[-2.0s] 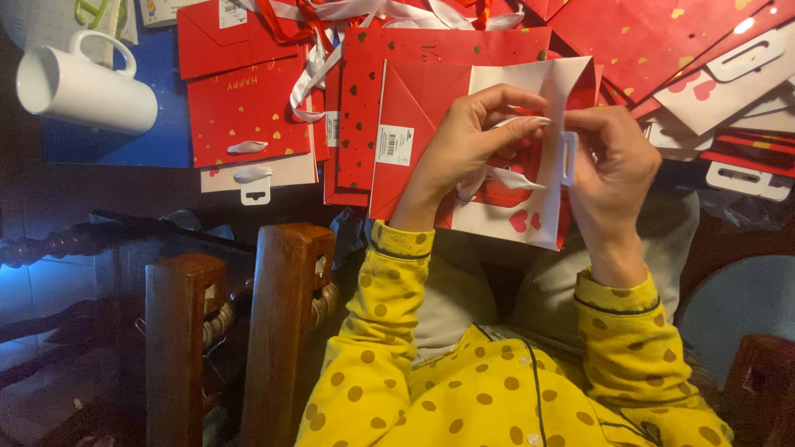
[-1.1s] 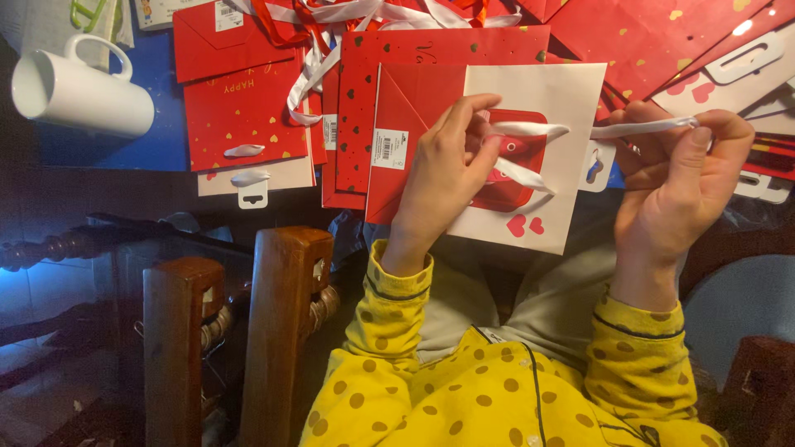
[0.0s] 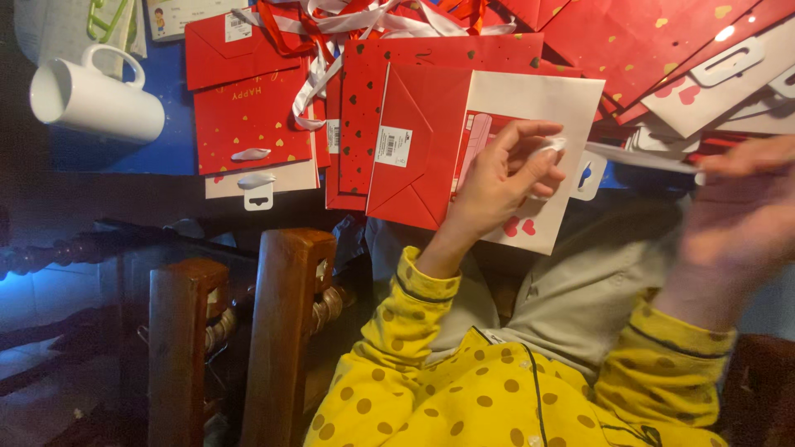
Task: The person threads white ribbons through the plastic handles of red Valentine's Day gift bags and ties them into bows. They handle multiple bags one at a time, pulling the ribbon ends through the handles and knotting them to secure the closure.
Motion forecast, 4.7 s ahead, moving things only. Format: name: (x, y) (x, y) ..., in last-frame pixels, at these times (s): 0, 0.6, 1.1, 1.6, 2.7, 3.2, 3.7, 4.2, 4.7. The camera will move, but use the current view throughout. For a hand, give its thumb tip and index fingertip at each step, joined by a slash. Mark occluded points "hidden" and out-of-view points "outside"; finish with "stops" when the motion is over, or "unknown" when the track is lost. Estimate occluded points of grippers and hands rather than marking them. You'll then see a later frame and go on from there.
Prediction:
white and red "Packed with Love" gift bag: (482, 154) (487, 146) (470, 123) (528, 120) (562, 82) (489, 101) (495, 117) stops
white ribbon: (627, 156) (656, 183) (540, 154) (540, 165) hidden hidden hidden hidden hidden
white ribbon: (308, 92) (308, 92) (308, 92) (308, 92) (308, 92) (330, 79) (360, 97) (366, 106) (378, 125)
left hand: (550, 152)/(558, 129) (559, 207)/(555, 145) (503, 187)/(502, 165) (544, 225)/(562, 196) (350, 196)/(354, 188) (326, 121)/(322, 94) (438, 146)/(430, 131) (396, 152)/(408, 123) (431, 150)/(426, 137)
right hand: outside/(770, 146) (734, 167)/(739, 156) (532, 190)/(519, 174) (536, 214)/(520, 205) (669, 150)/(687, 132) (600, 167)/(641, 136) (542, 214)/(544, 194) (543, 205)/(538, 195) (520, 207)/(513, 194)

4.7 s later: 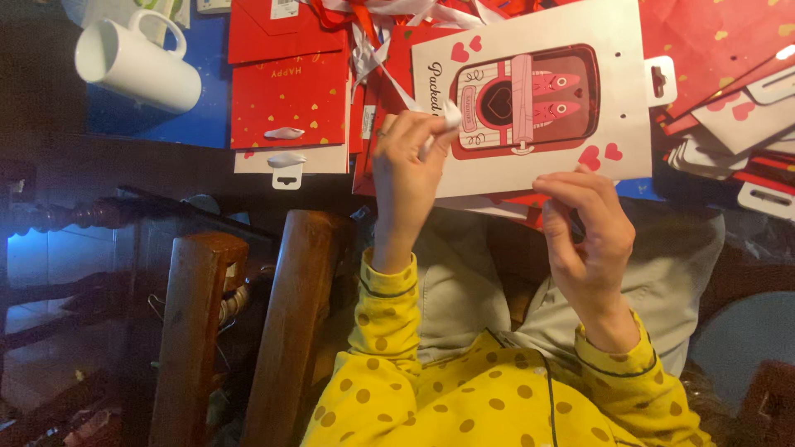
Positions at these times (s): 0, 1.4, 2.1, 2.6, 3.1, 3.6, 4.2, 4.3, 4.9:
white and red "Packed with Love" gift bag: (529, 102) (514, 131) (506, 146) (517, 149) (518, 153) (513, 152) (517, 149) (516, 150) (512, 154)
white ribbon: (404, 97) (640, 238) (567, 196) (559, 207) (554, 199) (549, 205) (522, 200) (502, 205) (481, 253)
left hand: (457, 130)/(454, 115) (614, 181)/(591, 98) (553, 213)/(555, 164) (563, 229)/(566, 181) (541, 193)/(543, 191) (530, 196)/(536, 185) (465, 189)/(477, 182) (435, 198)/(447, 185) (414, 251)/(440, 247)
right hand: (547, 199)/(542, 184) (735, 197)/(730, 179) (573, 209)/(577, 201) (563, 227)/(570, 206) (572, 219)/(566, 198) (579, 221)/(569, 197) (573, 207)/(572, 186) (574, 207)/(573, 190) (573, 209)/(581, 185)

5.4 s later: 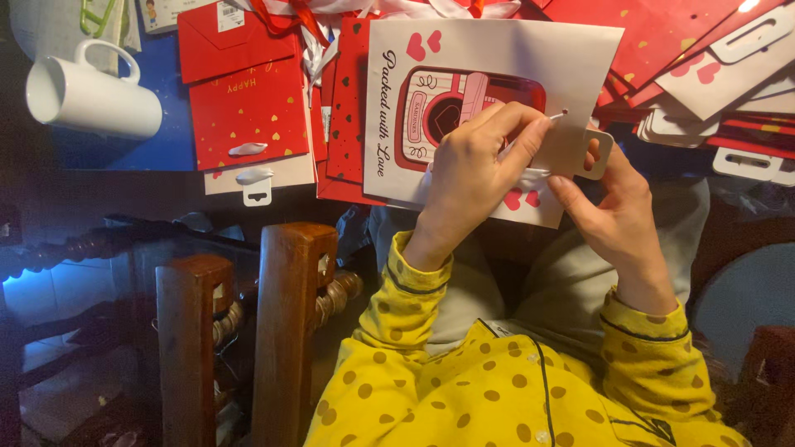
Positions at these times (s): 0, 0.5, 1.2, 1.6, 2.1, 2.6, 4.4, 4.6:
white and red "Packed with Love" gift bag: (484, 119) (469, 129) (477, 142) (477, 146) (476, 148) (477, 138) (478, 129) (474, 132)
white ribbon: (532, 171) (509, 181) (530, 128) (532, 132) (533, 133) (521, 132) (663, 172) (604, 209)
left hand: (542, 126)/(538, 123) (528, 118)/(520, 132) (511, 133)/(513, 155) (509, 122)/(510, 146) (513, 138)/(519, 147) (460, 110)/(473, 73) (562, 200)/(548, 127) (552, 195)/(552, 131)
right hand: (552, 181)/(565, 134) (544, 179)/(559, 112) (566, 111)/(573, 114) (571, 127)/(575, 128) (667, 121)/(664, 120) (674, 114)/(664, 113) outside (718, 165)/(725, 132)

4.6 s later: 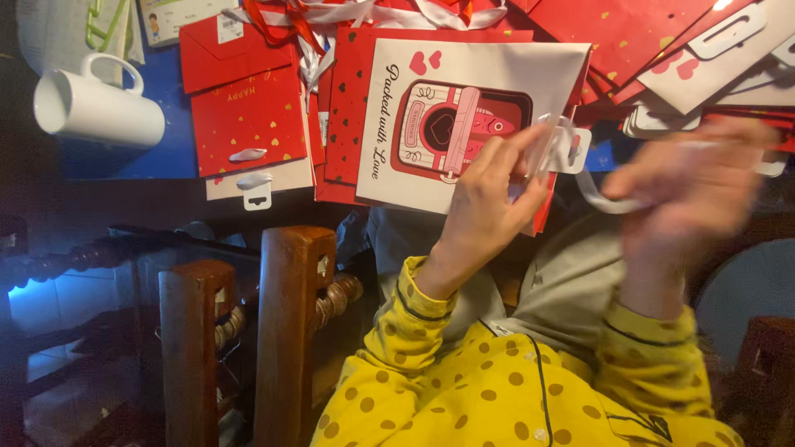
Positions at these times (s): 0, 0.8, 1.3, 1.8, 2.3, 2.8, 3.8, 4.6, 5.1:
white and red "Packed with Love" gift bag: (467, 127) (452, 86) (430, 104) (428, 93) (441, 91) (357, 105) stops
red "Happy" gift bag with gold hearts: (621, 31) (621, 31) (621, 31) (621, 31) (621, 31) (621, 31) outside (505, 20) (472, 94)
white ribbon: (594, 196) (504, 99) (510, 95) (510, 95) (510, 95) (510, 95) (510, 95) (510, 95) hidden
white ribbon: hidden hidden hidden (313, 49) (326, 14) (494, 92) (750, 180) (587, 199) (563, 195)
left hand: (543, 183)/(540, 121) (491, 165)/(497, 108) (543, 164)/(522, 107) (315, 67)/(298, 46) (373, 65)/(366, 51) (534, 187)/(566, 152) (639, 58)/(634, 26) (432, 178)/(443, 157) (532, 187)/(504, 154)
right hand: (700, 148)/(705, 116) (501, 140)/(493, 133) (554, 126)/(551, 109) (489, 147)/(473, 124) (495, 147)/(496, 120) (555, 181)/(570, 143) (774, 202)/(762, 170) (698, 173)/(689, 178) (597, 176)/(604, 168)

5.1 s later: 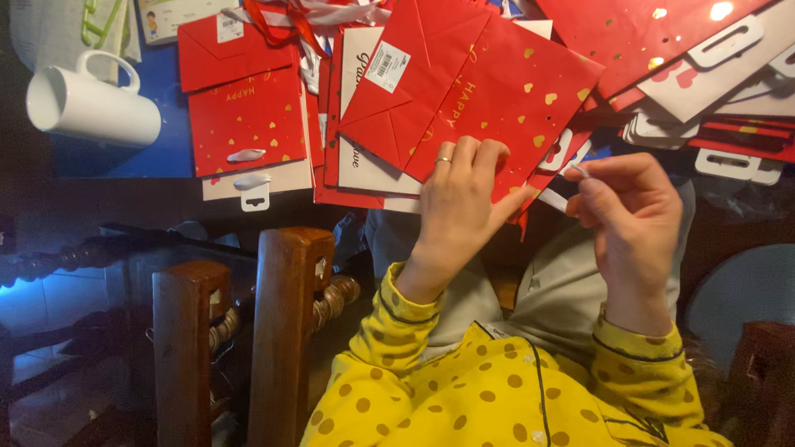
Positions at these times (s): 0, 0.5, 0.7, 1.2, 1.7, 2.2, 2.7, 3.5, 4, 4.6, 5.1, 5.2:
red "Happy" gift bag with gold hearts: (470, 99) (469, 105) (469, 105) (471, 112) stops
white ribbon: (556, 199) (511, 161) (510, 163) (501, 160) (493, 158) (466, 166) (472, 167) (438, 190) (499, 177) (428, 185) (422, 166) (424, 168)
left hand: (526, 191)/(499, 158) (494, 164)/(496, 158) (497, 164)/(499, 155) (481, 152)/(485, 142) (508, 163)/(489, 119) (502, 167)/(489, 129) (445, 159)/(428, 130) (316, 136)/(272, 71) (501, 132)/(499, 81) (539, 122)/(548, 91) (533, 131)/(544, 109) (532, 129)/(545, 105)
right hand: (589, 180)/(596, 173) (523, 165)/(528, 158) (522, 166)/(527, 161) (530, 172)/(537, 163) (534, 176)/(539, 166) (531, 180)/(533, 171) (539, 174)/(535, 169) (532, 171)/(546, 139) (538, 170)/(558, 117) (540, 172)/(564, 113) stops

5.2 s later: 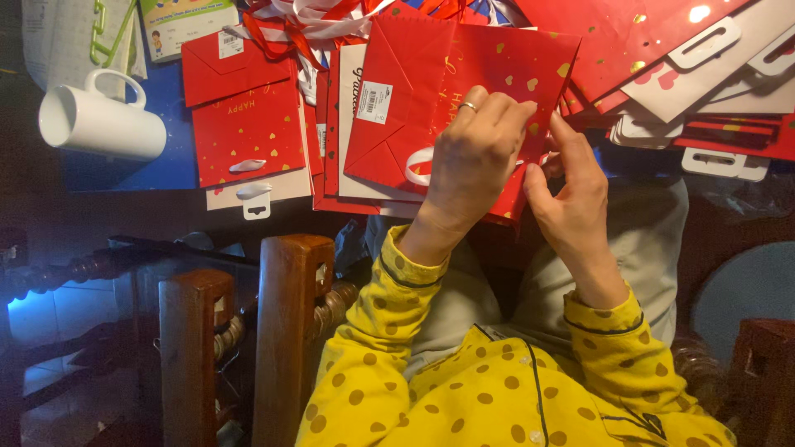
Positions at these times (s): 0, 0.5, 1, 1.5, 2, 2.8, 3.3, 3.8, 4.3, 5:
red "Happy" gift bag with gold hearts: (457, 112) (442, 116) (446, 115) (443, 122) (455, 134) (455, 137) (455, 137) (460, 131) (473, 141) (474, 142)
white ribbon: (415, 164) (403, 141) (414, 136) (416, 128) (469, 103) (458, 153) (440, 126) (453, 129) (507, 139) (614, 176)
left hand: (519, 123)/(529, 99) (512, 117)/(512, 108) (527, 121)/(519, 124) (524, 121)/(527, 110) (442, 104)/(444, 82) (434, 178)/(431, 134) (407, 124)/(414, 93) (418, 116)/(409, 95) (499, 162)/(482, 113) (509, 155)/(488, 115)
right hand: (528, 162)/(551, 104) (535, 149)/(534, 116) (543, 115)/(564, 66) (530, 112)/(536, 101) (541, 106)/(548, 108) (547, 106)/(556, 107) (548, 107)/(556, 112) (575, 136)/(574, 140) (656, 143)/(652, 140) (767, 149)/(726, 159)

